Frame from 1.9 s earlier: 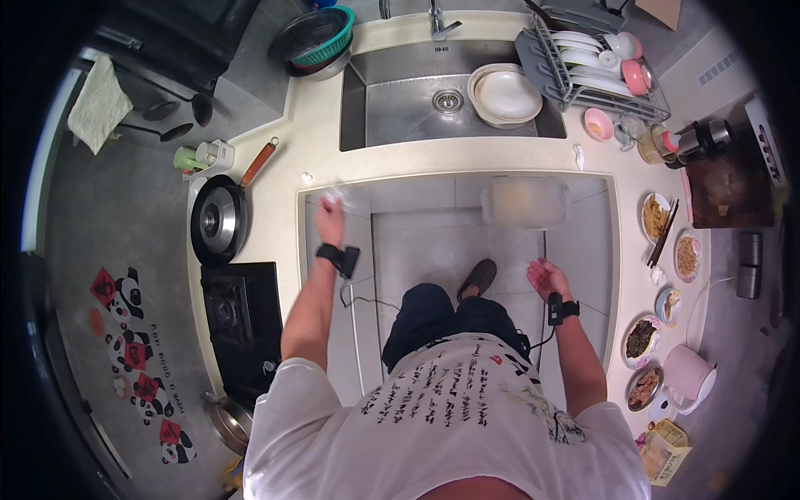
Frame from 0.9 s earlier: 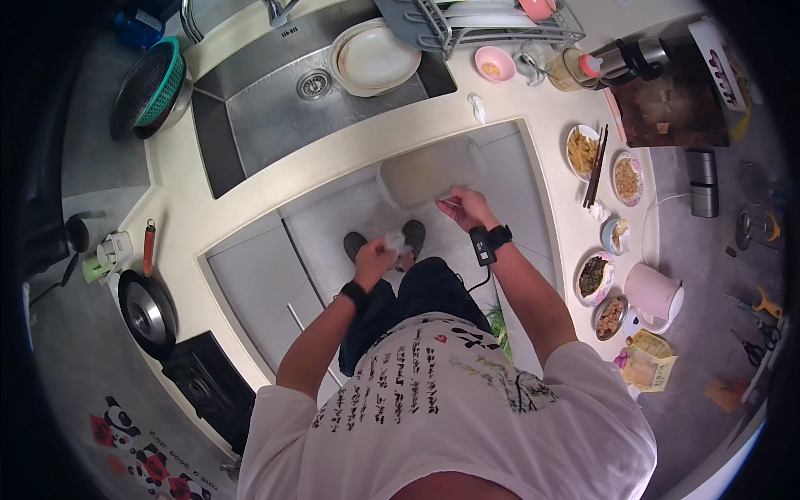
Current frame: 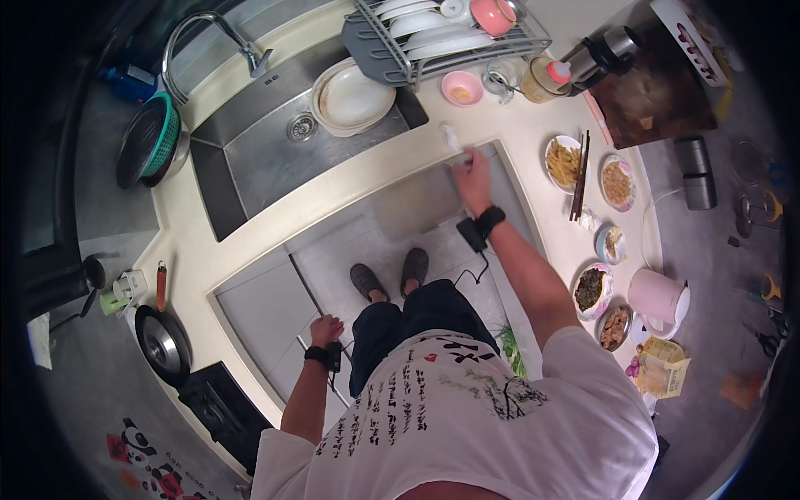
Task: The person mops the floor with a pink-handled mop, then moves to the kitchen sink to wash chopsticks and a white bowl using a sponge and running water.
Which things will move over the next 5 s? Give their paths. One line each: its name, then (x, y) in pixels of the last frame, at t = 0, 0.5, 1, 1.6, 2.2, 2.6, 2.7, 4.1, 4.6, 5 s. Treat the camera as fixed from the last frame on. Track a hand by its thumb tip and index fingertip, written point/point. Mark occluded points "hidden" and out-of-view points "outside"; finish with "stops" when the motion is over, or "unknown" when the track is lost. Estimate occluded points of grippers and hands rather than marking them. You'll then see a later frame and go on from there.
small twisted white tissue: (451, 137) (476, 201) (467, 244) hidden hidden hidden hidden hidden hidden hidden
bunch of dark chopsticks: (580, 176) (580, 176) (580, 176) (580, 176) (581, 170) (584, 179) (579, 182) (232, 220) (236, 223) (240, 220)
white ceramic bowl with nested lid: (354, 96) (354, 96) (354, 96) (354, 96) (354, 96) (354, 96) (354, 96) (354, 96) (374, 111) (345, 107)
left hand: (331, 314)/(334, 315) (420, 241)/(427, 246) (415, 221)/(424, 232) (395, 235)/(401, 243) (315, 312)/(319, 318) (322, 310)/(328, 316) (321, 306)/(327, 310) (222, 196)/(225, 202) (231, 201)/(235, 207) (238, 198)/(242, 205)
right hand: (456, 166)/(463, 154) (474, 213)/(473, 206) (462, 252)/(461, 247) (494, 256)/(490, 255) (563, 199)/(578, 202) (568, 210)/(571, 212) (557, 220)/(558, 218) (389, 122)/(396, 119) (416, 127)/(418, 117) (387, 127)/(386, 111)

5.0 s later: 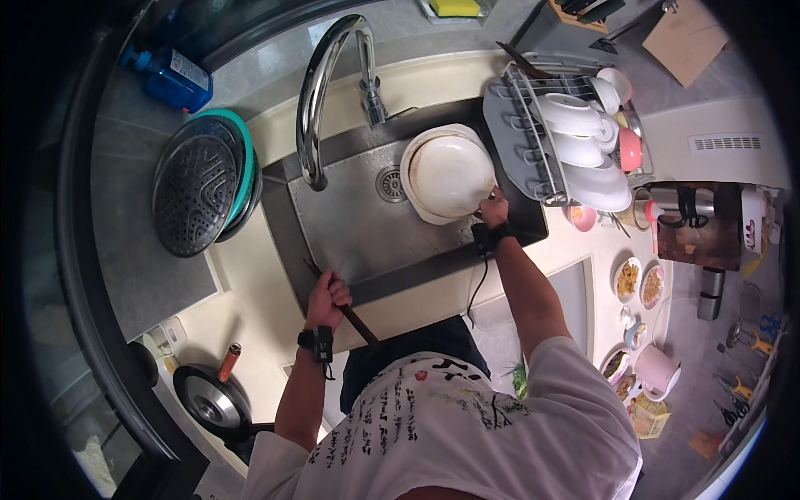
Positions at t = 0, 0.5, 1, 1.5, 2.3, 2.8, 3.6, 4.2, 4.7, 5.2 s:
bunch of dark chopsticks: (342, 304) (338, 300) (338, 300) (350, 260) (352, 253) (370, 228) (359, 217) (370, 225) (370, 218) (369, 214)
white ceramic bowl with nested lid: (448, 174) (401, 189) (391, 193) stops
left hand: (328, 268)/(334, 278) (326, 267)/(332, 276) (322, 263)/(329, 272) (338, 222)/(346, 233) (340, 215)/(349, 225) (373, 206)/(375, 196) (188, 163)/(193, 167) (141, 58)/(155, 60) (138, 57)/(146, 59) (133, 55)/(148, 67)
right hand: (482, 202)/(482, 183) (442, 209)/(441, 191) (430, 210)/(449, 201) (421, 138)/(415, 106) (420, 128)/(416, 117) (346, 206)/(355, 202) (348, 185)/(343, 191) (354, 194)/(348, 200) (354, 194)/(350, 201) (349, 187)/(347, 192)

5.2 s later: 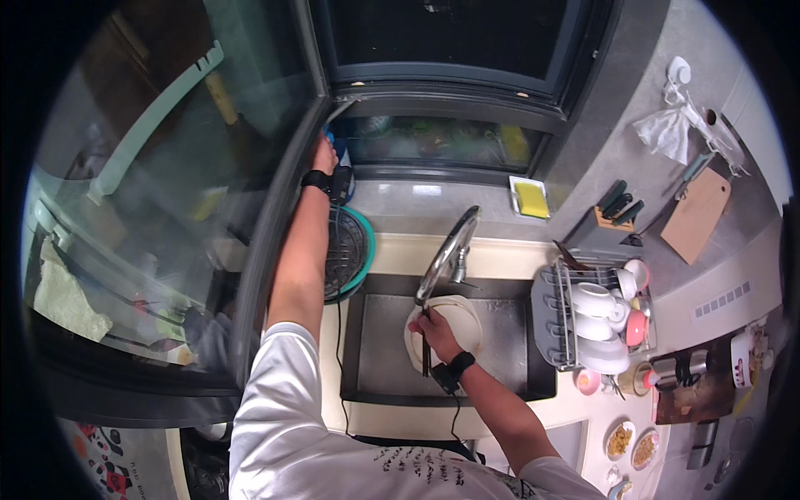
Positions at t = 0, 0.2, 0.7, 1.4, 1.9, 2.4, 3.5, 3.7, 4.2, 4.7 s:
bunch of dark chopsticks: (426, 341) (428, 342) (430, 339) (417, 314) hidden hidden (416, 311) (406, 317) (403, 327) (424, 344)
left hand: (319, 123)/(325, 143) (324, 141)/(331, 164) (361, 252)/(372, 274) (400, 312)/(412, 303) (408, 311)/(422, 313) (411, 310)/(423, 308) (400, 306)/(421, 308) (401, 309)/(418, 311) (387, 307)/(399, 312) (409, 308)/(415, 318)
right hand: (421, 316)/(417, 319) (424, 321)/(419, 322) (429, 319)/(423, 321) (413, 320)/(407, 311) (424, 319)/(413, 316) (429, 320)/(411, 322) (417, 314)/(408, 313) (414, 316)/(405, 314) (419, 343)/(420, 332) (429, 347)/(427, 362)

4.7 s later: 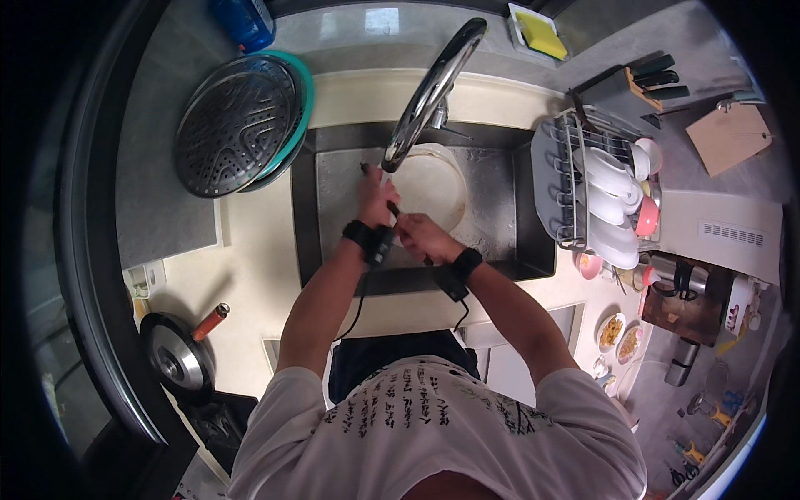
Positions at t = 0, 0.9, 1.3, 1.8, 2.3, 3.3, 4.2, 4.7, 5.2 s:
bunch of dark chopsticks: (396, 211) (376, 186) (374, 189) (375, 184) (371, 197) (373, 201) (361, 191) (379, 196) (382, 183)
left hand: (372, 165)/(380, 178) (375, 164)/(384, 169) (374, 175)/(384, 183) (382, 181)/(395, 191) (355, 165)/(363, 178) (354, 157)/(365, 170) (326, 167)/(338, 176) (374, 189)/(386, 186) (366, 218)/(369, 229)
right hand: (404, 216)/(402, 236) (372, 186)/(376, 197) (385, 209)/(384, 220) (383, 204)/(384, 214) (381, 210)/(385, 214) (386, 215)/(385, 230) (413, 187)/(405, 190) (390, 178)/(379, 178) (371, 185)/(367, 193)

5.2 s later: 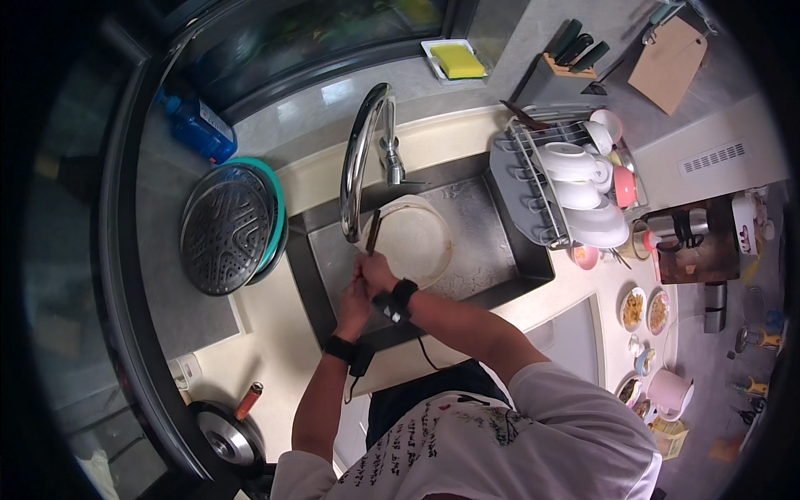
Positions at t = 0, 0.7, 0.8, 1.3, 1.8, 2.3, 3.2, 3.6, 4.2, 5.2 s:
bunch of dark chopsticks: (370, 246) (361, 283) (359, 282) (367, 249) (385, 258) (387, 266) (361, 253) (363, 263) (371, 260) (367, 250)
left hand: (363, 281)/(369, 290) (349, 301)/(358, 315) (348, 298)/(360, 310) (341, 260)/(346, 266) (374, 242)/(383, 247) (361, 240)/(371, 244) (360, 238)/(369, 238) (339, 235)/(352, 244) (354, 235)/(364, 246) (380, 266)/(377, 259)
right hand: (362, 250)/(361, 258) (372, 227)/(366, 240) (365, 232)/(359, 246) (402, 210)/(400, 215) (421, 261)/(417, 262) (411, 281)/(417, 292) (371, 267)/(365, 249) (373, 274)/(375, 277) (374, 275)/(378, 265) (360, 257)/(370, 252)

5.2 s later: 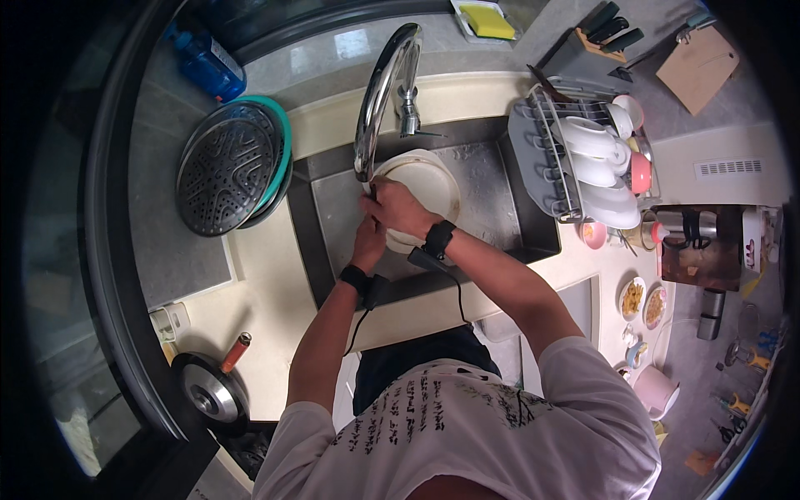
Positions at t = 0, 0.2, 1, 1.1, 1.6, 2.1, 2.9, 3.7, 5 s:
bunch of dark chopsticks: (372, 200) (380, 199) (553, 90) (544, 83) stops
yellow and green sponge: (486, 21) (486, 21) (486, 21) (486, 21) (482, 20) (516, 19) (396, 232) (420, 198) (432, 190)
left hand: (383, 218)/(381, 212) (387, 219)/(382, 216) (366, 239)/(364, 237) (365, 241)/(363, 240) (360, 242)/(361, 240) (363, 251)/(363, 249) (372, 215)/(378, 216) (386, 226)/(389, 234) (381, 218)/(371, 213)
right hand: (365, 206)/(375, 201) (374, 207)/(382, 203) (566, 85)/(572, 85) (555, 94)/(559, 91) (503, 45)/(497, 26) (550, 33)/(546, 29) (423, 207)/(403, 223) (433, 213)/(424, 199) (444, 214)/(434, 190)

